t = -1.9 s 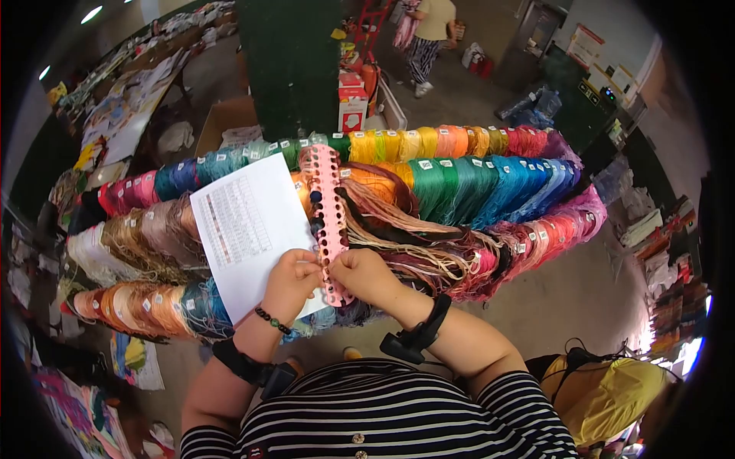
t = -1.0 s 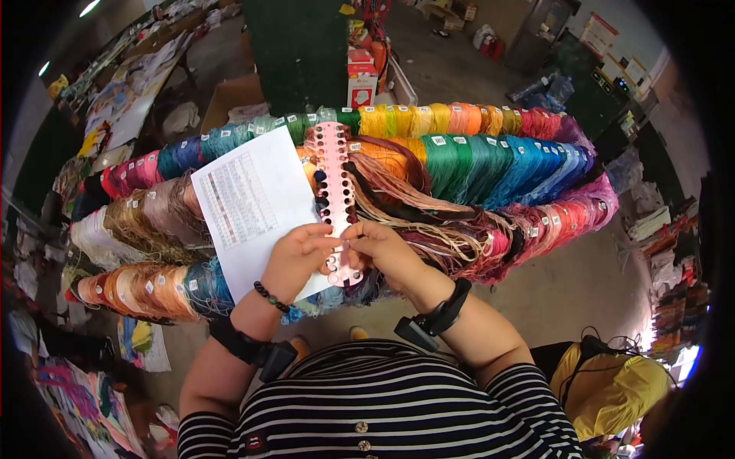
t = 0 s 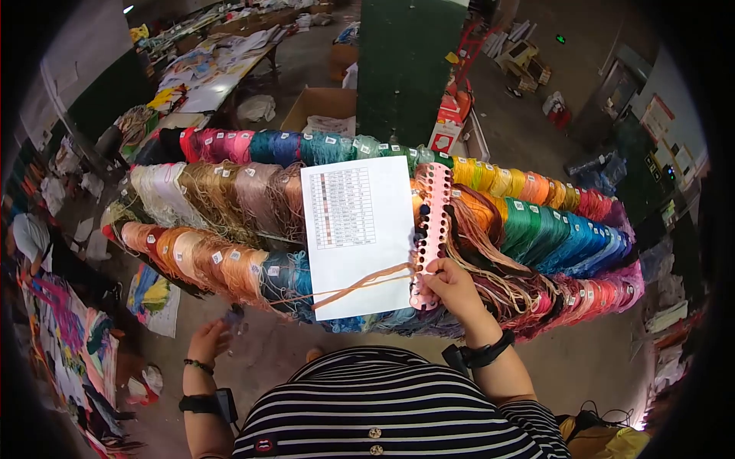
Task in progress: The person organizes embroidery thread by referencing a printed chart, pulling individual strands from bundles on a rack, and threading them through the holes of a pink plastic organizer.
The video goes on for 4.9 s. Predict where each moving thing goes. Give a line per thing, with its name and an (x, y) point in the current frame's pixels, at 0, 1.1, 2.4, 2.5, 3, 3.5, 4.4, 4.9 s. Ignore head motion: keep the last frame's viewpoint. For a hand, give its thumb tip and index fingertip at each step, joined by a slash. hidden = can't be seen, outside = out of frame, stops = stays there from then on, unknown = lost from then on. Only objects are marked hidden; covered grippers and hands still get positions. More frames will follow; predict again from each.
pink plastic thread organizer: (432, 235) (433, 237) (431, 235) (432, 234) (439, 236) (446, 226) stops
left hand: (219, 322)/(222, 320) (224, 279)/(224, 279) (183, 276)/(189, 276) (172, 271)/(176, 271) (124, 168)/(125, 170) (142, 154)/(143, 154) (134, 143)/(135, 143) (140, 138)/(141, 137)
right hand: (426, 276)/(429, 272) (437, 281)/(436, 277) (425, 285)/(433, 274) (425, 285)/(433, 274) (435, 269)/(439, 276) (439, 267)/(439, 278) stops

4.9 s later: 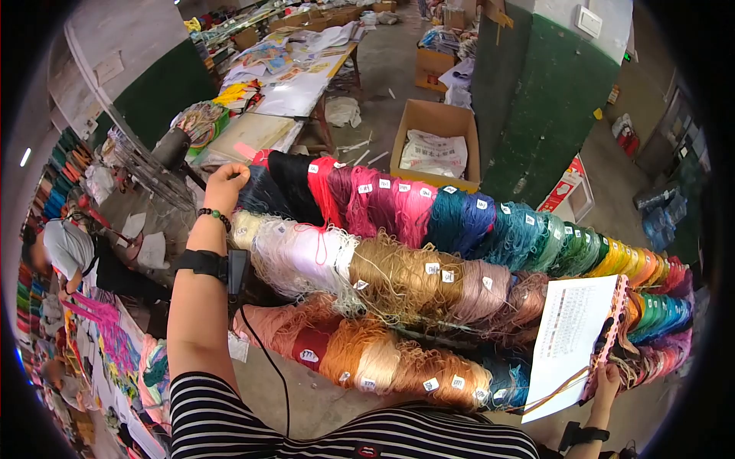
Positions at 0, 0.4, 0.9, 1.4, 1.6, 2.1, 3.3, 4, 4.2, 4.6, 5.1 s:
dark gray thread strand: (248, 172) (256, 177) (263, 187) (269, 197) (273, 197) (275, 200) (579, 293) (578, 334) (578, 342) (575, 363) (573, 366)
left hand: (247, 173)/(248, 171) (251, 168)/(252, 168) (257, 178)/(258, 178) (256, 192)/(256, 187) (256, 192)/(256, 187) (254, 192)/(256, 182) (260, 189)/(265, 178) (592, 377)/(589, 372) (601, 392)/(596, 391) (599, 387)/(594, 386) (596, 388)/(595, 375)
right hand: (604, 364)/(603, 375) (604, 364)/(603, 374) (608, 317)/(606, 311) (261, 204)/(265, 198) (256, 200)/(264, 208) (269, 197)/(270, 204) unknown

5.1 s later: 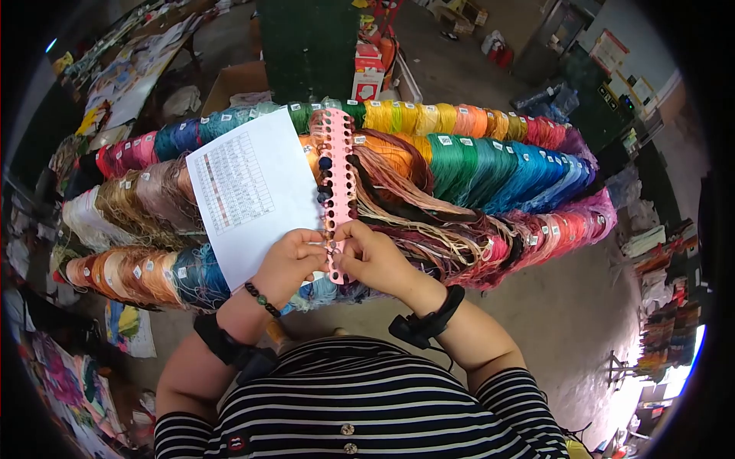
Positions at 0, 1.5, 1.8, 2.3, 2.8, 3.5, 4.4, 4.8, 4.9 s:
dark gray thread strand: (330, 244) (279, 242) (247, 273) (273, 271) stops
left hand: (323, 258)/(323, 241) (221, 238)/(234, 226) (110, 293)/(119, 284) (136, 304)/(147, 300) (88, 238)/(95, 233) (97, 158)/(99, 162) (100, 158)/(101, 160) (75, 153)/(75, 153) (66, 155)/(68, 156)
right hand: (340, 259)/(341, 242) (337, 252)/(337, 242) (335, 250)/(335, 241) (348, 217)/(359, 204) (341, 220)/(354, 201) (339, 219)/(346, 211) (338, 217)/(345, 209) (343, 219)/(350, 210) (340, 195)/(346, 183)

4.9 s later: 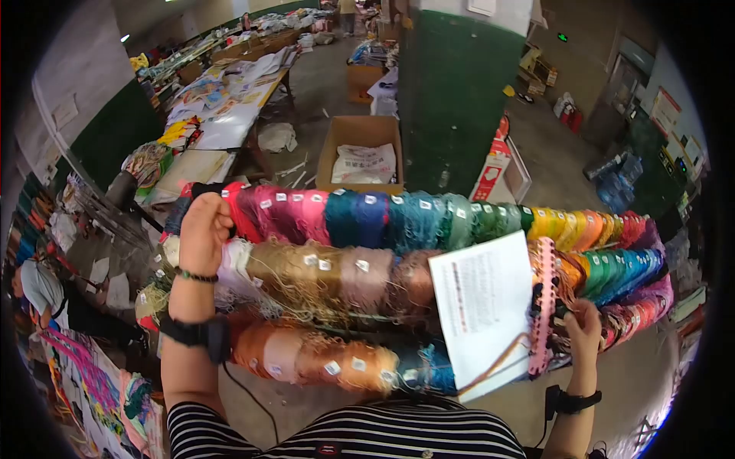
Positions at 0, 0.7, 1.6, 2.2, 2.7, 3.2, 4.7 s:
dark maroon thread strand: (227, 212) (587, 384) (575, 366) (564, 363) (554, 361) (552, 361) (563, 364)
left hand: (222, 200)/(225, 203) (538, 383)/(541, 369) (541, 367)/(534, 365) (541, 366)/(538, 351) (541, 363)/(538, 347) stops
right hand: (565, 317)/(569, 308) (550, 364)/(544, 367) (569, 360)/(564, 360) (548, 358)/(544, 365) (549, 359)/(544, 366) (548, 361)/(544, 363) (547, 366)/(549, 357)

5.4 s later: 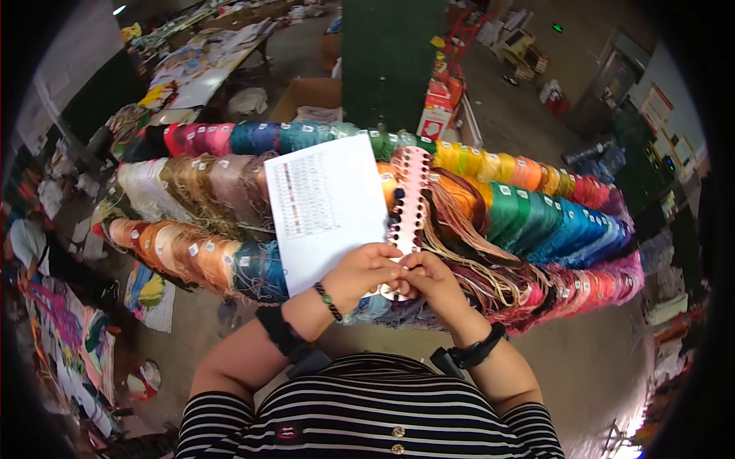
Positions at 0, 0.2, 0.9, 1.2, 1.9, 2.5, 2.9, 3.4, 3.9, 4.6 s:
pink plastic thread organizer: (408, 216) (409, 217) (421, 229) (469, 226) (569, 223) (483, 230) (477, 220) stops
printed paper chart: (327, 210) (327, 210) (327, 210) (327, 210) (458, 211) (433, 216) stops
dark maroon thread strand: (403, 269) (401, 268) (336, 278) (439, 287) (439, 287) (439, 287) (439, 287) hidden hidden hidden
left hand: (397, 272)/(400, 257) (399, 276)/(402, 259) (302, 259)/(314, 257) (198, 253)/(190, 239) (413, 194)/(398, 144) (323, 175)/(322, 166) (340, 183)/(338, 183) (326, 177)/(326, 178) (325, 176)/(326, 176) (341, 186)/(348, 193)
right hand: (407, 274)/(405, 268) (410, 274)/(406, 267) (422, 263)/(423, 248) (471, 265)/(469, 243) (542, 275)/(552, 248) (497, 247)/(503, 240) (368, 206)/(372, 205) (340, 188)/(345, 189) (349, 190)/(348, 192) (348, 198)/(342, 202)

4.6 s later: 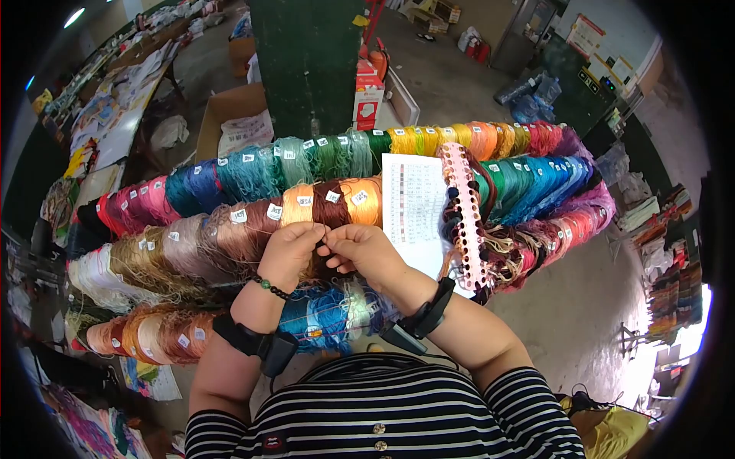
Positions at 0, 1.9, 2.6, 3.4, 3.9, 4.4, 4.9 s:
brown thread strand: (324, 235) (311, 224) (318, 236) (323, 247) (331, 249) (335, 244) (352, 230)
right hand: (331, 238)/(325, 244) (319, 226)/(324, 227) (330, 234)/(328, 240) (330, 253)/(326, 256) (338, 253)/(332, 255) (337, 235)/(338, 248) (375, 247)/(370, 243)

